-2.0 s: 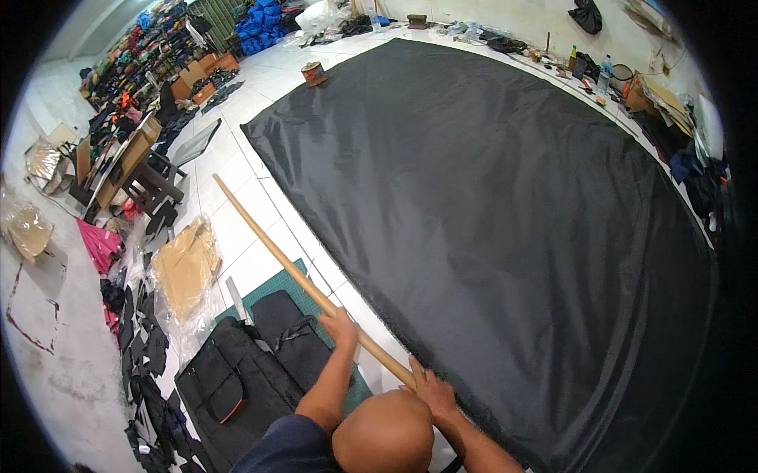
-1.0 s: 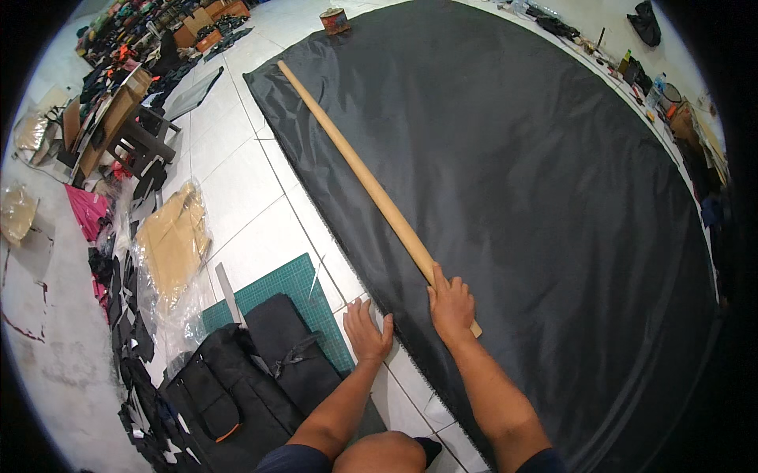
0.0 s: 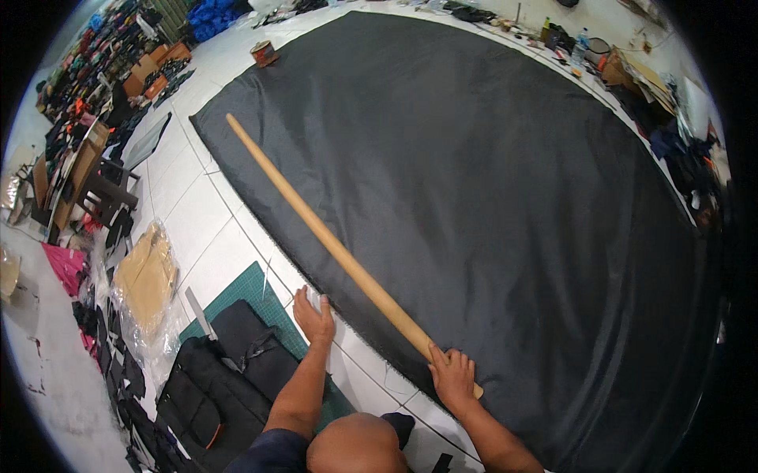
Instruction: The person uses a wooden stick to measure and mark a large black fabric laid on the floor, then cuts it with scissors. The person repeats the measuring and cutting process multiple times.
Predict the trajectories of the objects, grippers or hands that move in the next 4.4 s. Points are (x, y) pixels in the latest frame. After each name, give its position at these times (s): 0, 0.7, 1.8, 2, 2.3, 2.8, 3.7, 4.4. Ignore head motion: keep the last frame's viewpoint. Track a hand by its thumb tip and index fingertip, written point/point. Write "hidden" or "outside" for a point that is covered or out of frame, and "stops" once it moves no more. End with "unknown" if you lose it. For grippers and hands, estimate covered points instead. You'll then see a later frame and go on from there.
long wooden stick: (334, 246) (406, 247) (594, 259) (629, 282) (651, 322) (538, 221) (378, 228) (454, 88)
left hand: (324, 298)/(304, 288) (367, 286)/(340, 265) (441, 344)/(431, 307) unknown
right hand: (433, 369)/(434, 346) (484, 395)/(493, 376) (552, 412)/(571, 401) (566, 425)/(585, 417) (582, 429)/(599, 424) (546, 372)/(559, 355) (501, 354)/(503, 333) (497, 163)/(501, 150)

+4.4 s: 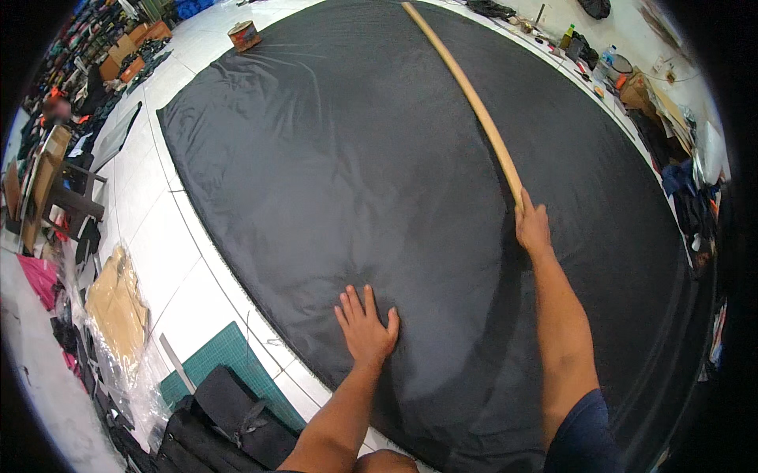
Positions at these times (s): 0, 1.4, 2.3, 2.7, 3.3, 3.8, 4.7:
long wooden stick: (478, 106) (278, 186) (526, 237) (631, 344) (626, 345) (292, 409) outside
left hand: (391, 311)/(364, 287) (390, 319)/(366, 295) (378, 310)/(354, 280) (395, 380)/(372, 354) (394, 397)/(372, 373) (335, 409)/(297, 395) outside/(497, 469)
right hand: (519, 209)/(525, 191) (368, 301)/(359, 277) (509, 366)/(522, 345) (546, 456)/(563, 446) (538, 451)/(555, 439) outside/(374, 456) outside

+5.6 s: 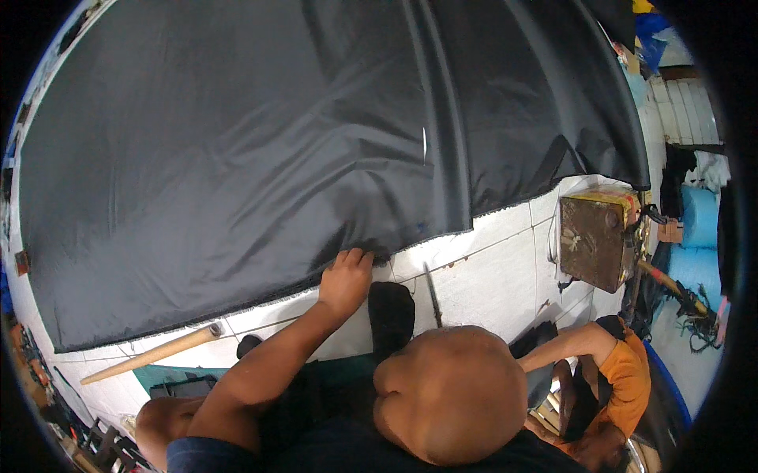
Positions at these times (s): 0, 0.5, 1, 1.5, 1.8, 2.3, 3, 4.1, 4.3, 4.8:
black-handled scissors: (436, 307) (407, 294) (400, 290) (400, 286) (393, 277) (385, 256) (376, 227) (353, 150) (342, 114) (318, 24)
left hand: (364, 273)/(368, 255) (369, 279)/(373, 253) (369, 283)/(377, 255) (370, 284)/(376, 254) (370, 287)/(376, 254) (374, 289)/(377, 257) (370, 290)/(375, 264) (379, 295)/(390, 254) (380, 297)/(391, 259) (387, 293)/(393, 265)
right hand: (421, 341)/(433, 336) (402, 338)/(415, 331) (393, 326)/(406, 322) (395, 321)/(405, 319) (388, 304)/(398, 309) (382, 289)/(393, 292) (372, 254)/(390, 265) (342, 172)/(360, 192) (328, 134)/(349, 157) (302, 44)/(321, 66)

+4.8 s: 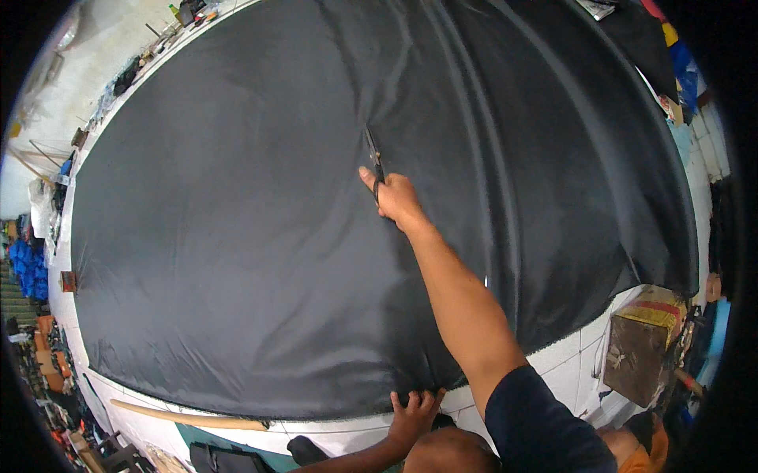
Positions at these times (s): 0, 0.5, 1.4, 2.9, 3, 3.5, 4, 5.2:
black-handled scissors: (377, 162) (366, 116) (357, 99) (325, 16) (323, 14) outside outside (404, 105)
left hand: (433, 414)/(441, 392) (421, 329)/(416, 296) (392, 220)/(359, 197) (331, 69)/(314, 59) (332, 69)/(315, 60) (334, 74)/(316, 65) (337, 78)/(319, 69) (317, 59)/(296, 51)
right hand: (361, 172)/(382, 197) (353, 134)/(371, 159) (355, 135)/(372, 153) (323, 40)/(340, 59) (322, 38)/(338, 56) (321, 23)/(336, 35) (313, 1)/(324, 15) (406, 139)/(428, 125)

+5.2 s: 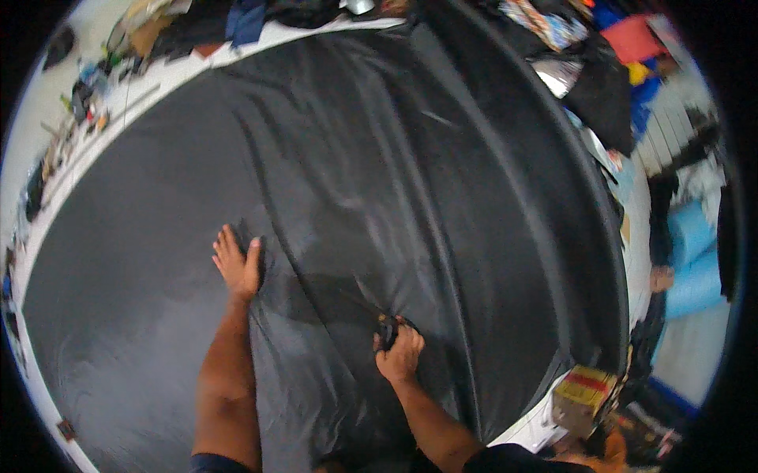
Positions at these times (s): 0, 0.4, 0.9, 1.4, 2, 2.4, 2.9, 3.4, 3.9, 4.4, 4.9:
black-handled scissors: (381, 322) (462, 392) (470, 463) outside stops
large black fabric with silver backing: (450, 219) (450, 219) (450, 219) (450, 219) (503, 270) (621, 240) (675, 144) hidden hidden hidden hidden
left hand: (266, 243)/(235, 225) (299, 461)/(287, 441) outside outside outside (600, 373)/(559, 386) (710, 324)/(691, 316) outside unknown
right hand: (381, 337)/(401, 318) (438, 396)/(453, 384) (454, 469)/(457, 465) (448, 457)/(451, 450) (534, 404)/(524, 399) (614, 461)/(610, 449) (689, 389)/(691, 368) unknown

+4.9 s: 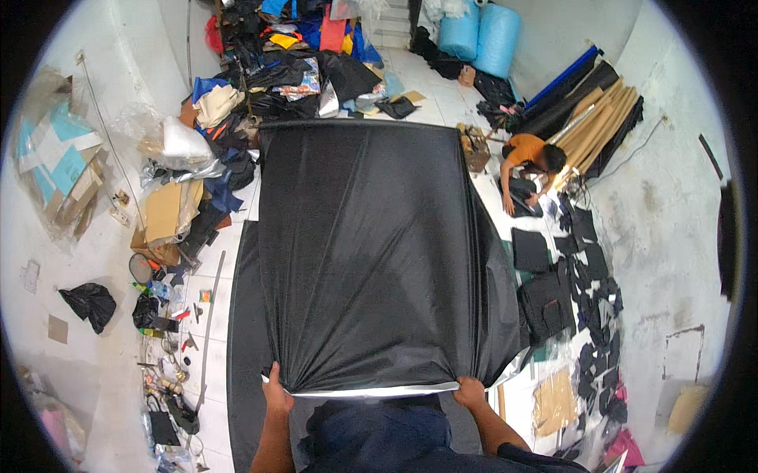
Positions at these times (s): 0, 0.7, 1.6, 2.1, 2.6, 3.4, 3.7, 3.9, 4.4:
large black fabric with silver backing: (373, 260) (407, 314) (339, 466) outside outside outside outside outside outside
left hand: (277, 367)/(279, 360) (278, 406)/(284, 398) outside outside outside outside outside outside outside
right hand: (452, 391)/(457, 386) (462, 419)/(468, 414) outside outside outside outside outside outside outside

